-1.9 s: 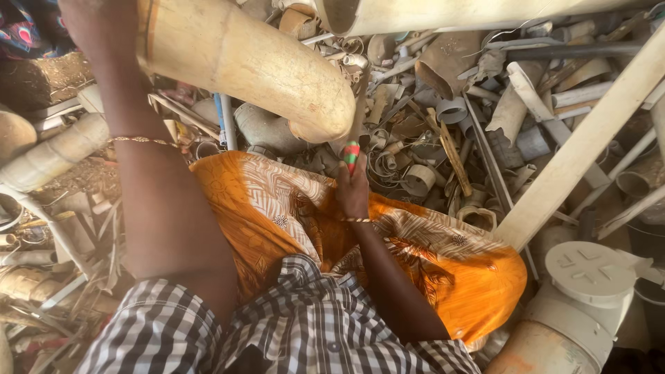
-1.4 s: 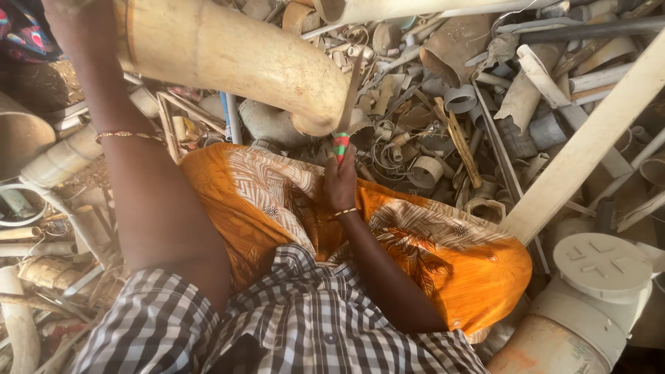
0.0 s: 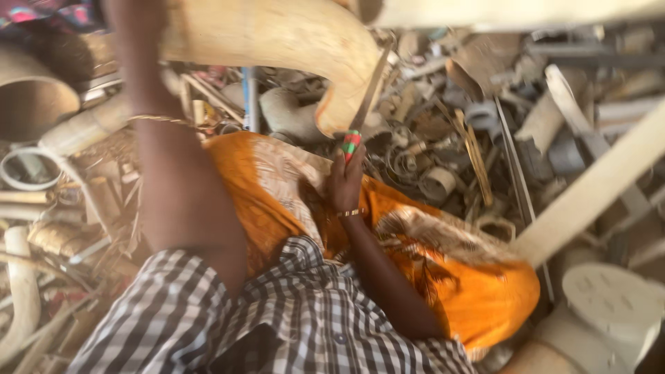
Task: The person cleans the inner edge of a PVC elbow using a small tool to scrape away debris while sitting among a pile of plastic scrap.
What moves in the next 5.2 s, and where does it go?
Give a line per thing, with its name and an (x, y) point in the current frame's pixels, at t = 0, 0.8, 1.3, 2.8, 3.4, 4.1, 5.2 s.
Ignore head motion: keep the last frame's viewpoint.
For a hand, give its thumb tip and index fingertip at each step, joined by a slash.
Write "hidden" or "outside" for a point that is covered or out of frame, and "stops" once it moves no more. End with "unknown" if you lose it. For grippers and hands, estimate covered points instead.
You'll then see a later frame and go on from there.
cream curved PVC elbow pipe: (296, 36) (286, 53) (273, 59) (282, 92) (282, 65) (288, 67) (295, 68)
knife with red and green handle: (359, 123) (258, 63) (321, 91) (366, 178) (362, 168) (356, 161) (336, 159)
left hand: outside outside outside (315, 137)/(320, 118) (324, 133)/(306, 99) (322, 109)/(280, 114) (331, 117)/(283, 112)
right hand: (341, 152)/(350, 142) (266, 104)/(273, 76) (318, 115)/(331, 87) (367, 173)/(358, 169) (380, 189)/(381, 174) (352, 187)/(359, 165) (348, 187)/(344, 166)

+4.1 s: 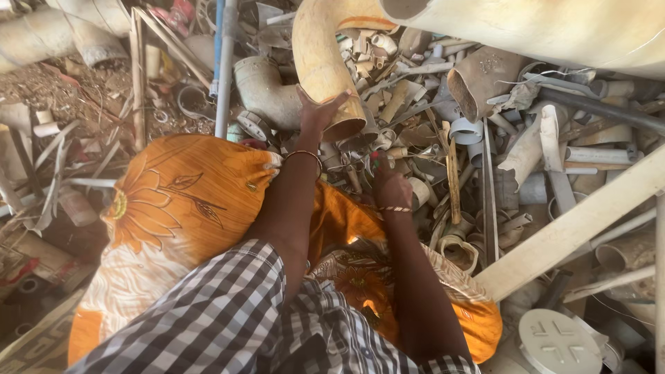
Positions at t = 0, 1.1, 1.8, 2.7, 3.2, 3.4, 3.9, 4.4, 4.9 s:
cream curved PVC elbow pipe: (317, 36) (323, 39) (332, 41) (332, 49) (321, 43) (307, 42) (314, 37) (307, 28) (304, 29)
knife with red and green handle: (372, 158) (355, 155) (366, 156) (367, 161) (351, 163) (342, 160) (359, 160) (360, 154) (350, 160)
left hand: (348, 95)/(294, 88) (353, 104)/(298, 85) (354, 97)/(340, 98) (355, 118)/(335, 118) (334, 103)/(335, 102) (330, 101)/(336, 97) (330, 97)/(334, 94) (328, 84)/(324, 88) (323, 95)/(319, 101)
right hand: (364, 185)/(374, 163) (364, 189)/(362, 164) (367, 184)/(366, 167) (367, 184)/(371, 167) (360, 193)/(359, 164) (357, 187)/(345, 166) (363, 189)/(368, 162) (367, 190)/(371, 166) (359, 193)/(365, 169)

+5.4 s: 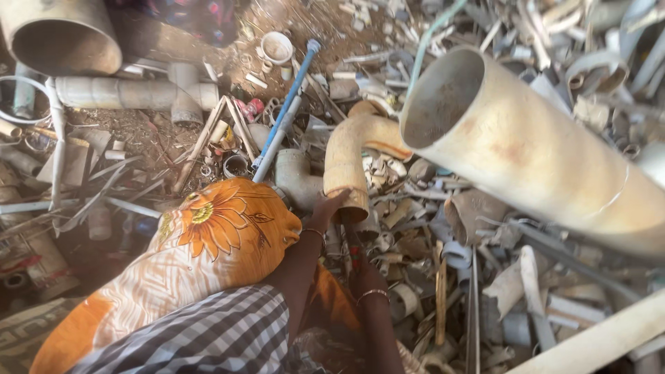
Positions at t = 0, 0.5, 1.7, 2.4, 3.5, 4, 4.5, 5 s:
cream curved PVC elbow pipe: (346, 145) (345, 150) (346, 137) (355, 144) (353, 139) (352, 136) (349, 143) (355, 166)
knife with red and green handle: (353, 244) (356, 247) (352, 253) (348, 241) (360, 235) (353, 246) (347, 251) (365, 253)
right hand: (351, 268)/(363, 244) (359, 273)/(365, 251) (358, 277)/(364, 258) (347, 264)/(352, 249) (361, 266)/(365, 247) (355, 273)/(361, 255) (353, 271)/(355, 269) (367, 275)/(367, 274)

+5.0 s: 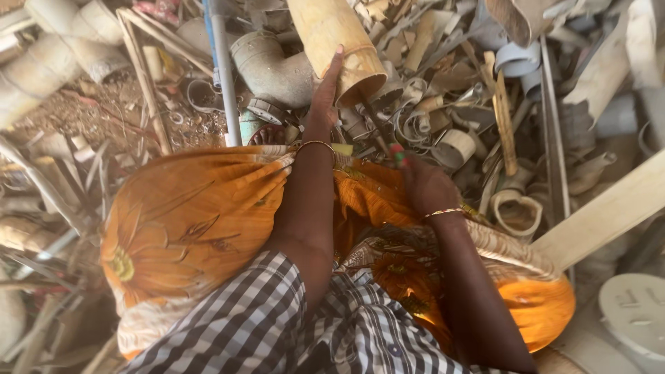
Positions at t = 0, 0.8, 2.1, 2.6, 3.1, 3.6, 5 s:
cream curved PVC elbow pipe: (324, 21) (326, 14) (327, 17) (328, 18) (325, 17) outside (363, 32)
knife with red and green handle: (386, 137) (371, 142) (370, 136) (366, 126) (371, 124) (366, 117) (374, 73)
left hand: (341, 53)/(336, 58) (340, 53)/(343, 55) (347, 54)/(351, 58) (348, 54)/(350, 64) (349, 57)/(347, 60) (325, 56)/(344, 57) (327, 13)/(344, 6)
right hand: (398, 164)/(400, 157) (384, 172)/(381, 153) (376, 164)/(384, 135) (372, 156)/(380, 125) (379, 159)/(383, 118) (368, 139)/(375, 118) (385, 113)/(398, 75)

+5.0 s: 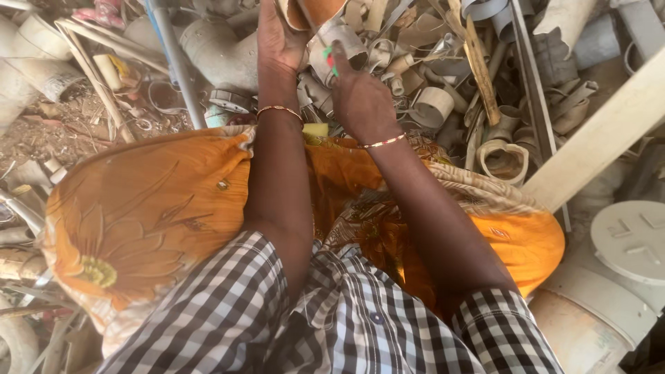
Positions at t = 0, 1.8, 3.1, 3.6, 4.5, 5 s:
cream curved PVC elbow pipe: (310, 6) hidden (295, 34) (303, 35) (306, 23) (305, 13)
knife with red and green handle: (322, 44) (316, 51) (326, 45) (315, 52) (309, 64) (324, 82)
right hand: (342, 84)/(347, 41) (324, 80)/(319, 42) (335, 73)/(341, 40) (326, 78)/(330, 47) (330, 91)/(327, 66) (338, 105)/(334, 74)

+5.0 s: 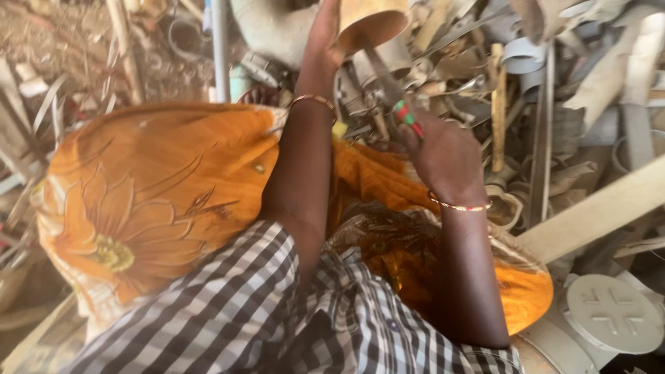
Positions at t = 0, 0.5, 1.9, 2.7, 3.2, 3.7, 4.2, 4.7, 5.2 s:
cream curved PVC elbow pipe: (372, 10) (374, 19) outside outside outside outside outside outside outside
knife with red and green handle: (392, 93) (388, 70) (374, 91) (381, 80) (374, 61) (389, 77) (388, 66) (369, 67) (379, 95)
left hand: outside outside outside outside outside (311, 1)/outside outside outside outside
right hand: (398, 121)/(404, 89) (392, 105)/(407, 70) (392, 129)/(403, 102) (391, 122)/(404, 92) (381, 99)/(396, 66) (393, 109)/(404, 78) (393, 107)/(408, 66) (382, 107)/(394, 89) (385, 128)/(392, 103)

